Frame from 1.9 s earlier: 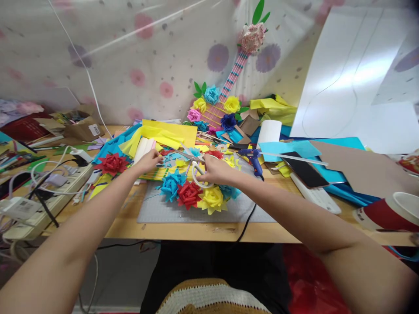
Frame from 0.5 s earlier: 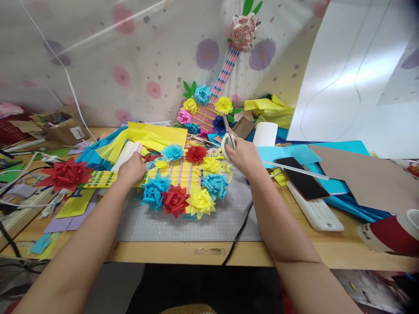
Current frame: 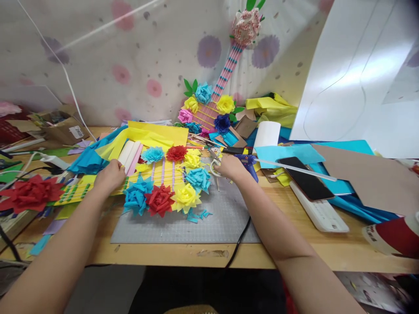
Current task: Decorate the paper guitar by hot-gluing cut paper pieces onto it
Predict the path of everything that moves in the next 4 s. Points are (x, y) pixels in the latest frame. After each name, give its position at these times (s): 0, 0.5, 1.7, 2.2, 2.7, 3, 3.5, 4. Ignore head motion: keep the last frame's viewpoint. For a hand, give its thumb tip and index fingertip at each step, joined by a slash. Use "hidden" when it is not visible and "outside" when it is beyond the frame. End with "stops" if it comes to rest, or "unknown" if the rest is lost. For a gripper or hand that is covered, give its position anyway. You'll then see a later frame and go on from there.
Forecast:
yellow paper guitar with flowers: (134, 181) (153, 184) (156, 188) (156, 185) (162, 182) (165, 181) (171, 187) (176, 186)
blue hot glue gun: (248, 161) hidden (253, 137) (235, 138) (237, 144) (234, 139) (239, 130) (254, 121)
white-handled scissors: (215, 163) hidden hidden hidden hidden hidden hidden (231, 171)
left hand: (124, 167)/(122, 168) (142, 168)/(139, 168) (180, 162)/(181, 159) (149, 170)/(151, 170) (160, 171)/(160, 171) (164, 171)/(163, 170) (167, 178)/(165, 176) (171, 179)/(168, 177)
right hand: (215, 166)/(222, 163) (228, 161)/(230, 157) (247, 138)/(246, 142) (224, 141)/(225, 143) (226, 147)/(228, 147) (226, 142)/(227, 141) (235, 133)/(234, 133) (246, 124)/(247, 124)

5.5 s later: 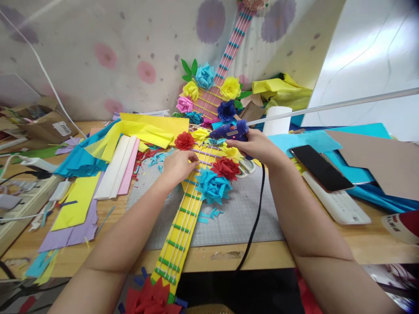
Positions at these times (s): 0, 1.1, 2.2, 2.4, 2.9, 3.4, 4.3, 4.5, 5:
yellow paper guitar with flowers: (194, 186) (194, 186) (194, 183) (193, 180) (193, 180) (190, 186) (210, 169) stops
blue hot glue gun: (232, 132) (230, 133) (242, 133) (245, 125) (239, 126) (236, 128) (253, 118) (248, 121) (237, 129)
left hand: (198, 163)/(196, 163) (196, 158)/(197, 159) (172, 143)/(167, 142) (170, 141)/(165, 140) (174, 134)/(167, 133) (171, 134)/(168, 132) (193, 129)/(187, 130) (191, 135)/(186, 137) (205, 150)/(204, 152)
right hand: (225, 143)/(233, 146) (223, 144)/(228, 149) (238, 139)/(235, 141) (239, 131)/(236, 133) (233, 132)/(231, 136) (229, 133)/(228, 137) (248, 120)/(243, 127) (240, 124)/(240, 129) (228, 139)/(229, 138)

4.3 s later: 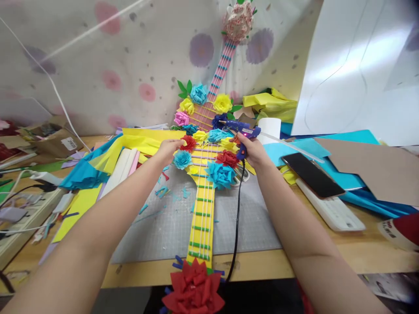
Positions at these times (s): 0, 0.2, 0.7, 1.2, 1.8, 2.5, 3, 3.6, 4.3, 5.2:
blue hot glue gun: (242, 130) (238, 133) (228, 141) (227, 142) (225, 145) (222, 149) (220, 152) (217, 154) (217, 154) (232, 136)
left hand: (188, 142)/(183, 143) (186, 147)/(182, 149) (200, 160)/(199, 162) (196, 159)/(196, 159) (191, 154)/(187, 151) (193, 163)/(185, 149) (194, 164)/(183, 154) (195, 165)/(185, 155) (196, 166)/(186, 155) (187, 166)/(181, 155)
right hand: (237, 132)/(235, 138) (231, 136)/(232, 140) (220, 150)/(222, 149) (220, 150)/(221, 149) (219, 154)/(218, 150) (219, 159)/(217, 157) unknown

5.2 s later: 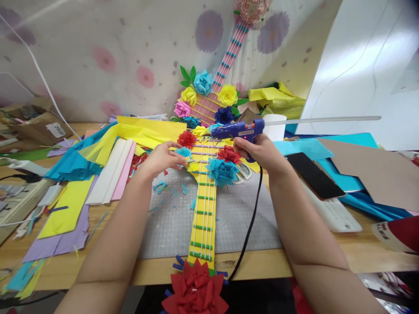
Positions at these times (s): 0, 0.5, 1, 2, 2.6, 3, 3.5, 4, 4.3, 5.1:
blue hot glue gun: (241, 131) (249, 127) (254, 124) (256, 124) (254, 124) (255, 125) (256, 124) (253, 125) (252, 125) (243, 134)
left hand: (189, 161)/(182, 149) (182, 169)/(185, 152) (181, 168)/(181, 151) (182, 168)/(186, 155) (186, 169)/(186, 154) (190, 161)/(184, 151) (191, 155)/(185, 153) (190, 154)/(186, 154) (187, 155)/(184, 153) (196, 159)/(198, 153)
right hand: (232, 139)/(239, 149) (240, 134)/(246, 145) (245, 131)/(250, 144) (245, 133)/(251, 143) (244, 132)/(249, 144) (245, 132)/(249, 142) (245, 133)/(250, 143) (244, 133)/(247, 143) (243, 133)/(245, 144) (236, 142)/(238, 145)

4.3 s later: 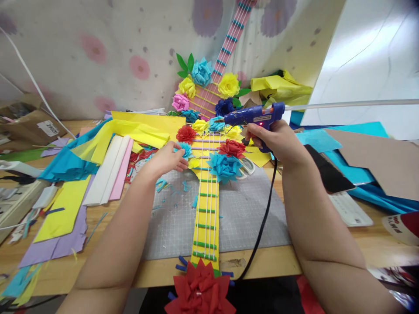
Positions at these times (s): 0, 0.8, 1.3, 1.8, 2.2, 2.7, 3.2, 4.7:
blue hot glue gun: (257, 116) (246, 126) (239, 129) (233, 134) (230, 136) (227, 141) (221, 145) (214, 152)
left hand: (187, 151)/(183, 149) (196, 155)/(198, 148) (192, 141)/(185, 133) (191, 159)/(188, 143) (188, 158)/(180, 145) (181, 160)/(172, 139) (189, 162)/(170, 143) (188, 166)/(169, 146)
right hand: (246, 125)/(249, 137) (239, 135)/(241, 138) (232, 138)/(232, 138) (226, 144)/(224, 139) (223, 148)/(219, 141) (220, 153)/(219, 147) (215, 157)/(216, 153) (209, 164)/(208, 157)

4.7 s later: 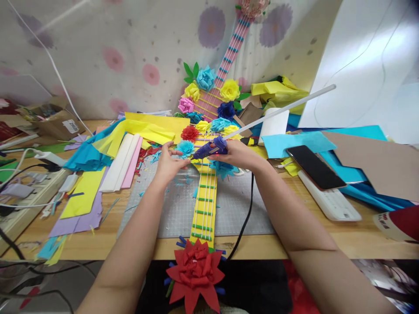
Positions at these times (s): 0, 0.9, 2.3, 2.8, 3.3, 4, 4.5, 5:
blue hot glue gun: (213, 148) (231, 131) (258, 117) stops
left hand: (191, 160)/(174, 143) (191, 158)/(175, 143) (190, 163)/(174, 146) (192, 165)/(172, 155) (193, 164)/(171, 156) (192, 162)/(173, 155) (193, 162)/(176, 155) (195, 164)/(177, 147)
right hand: (209, 158)/(209, 153) (224, 141)/(224, 137) (247, 125)/(251, 131) stops

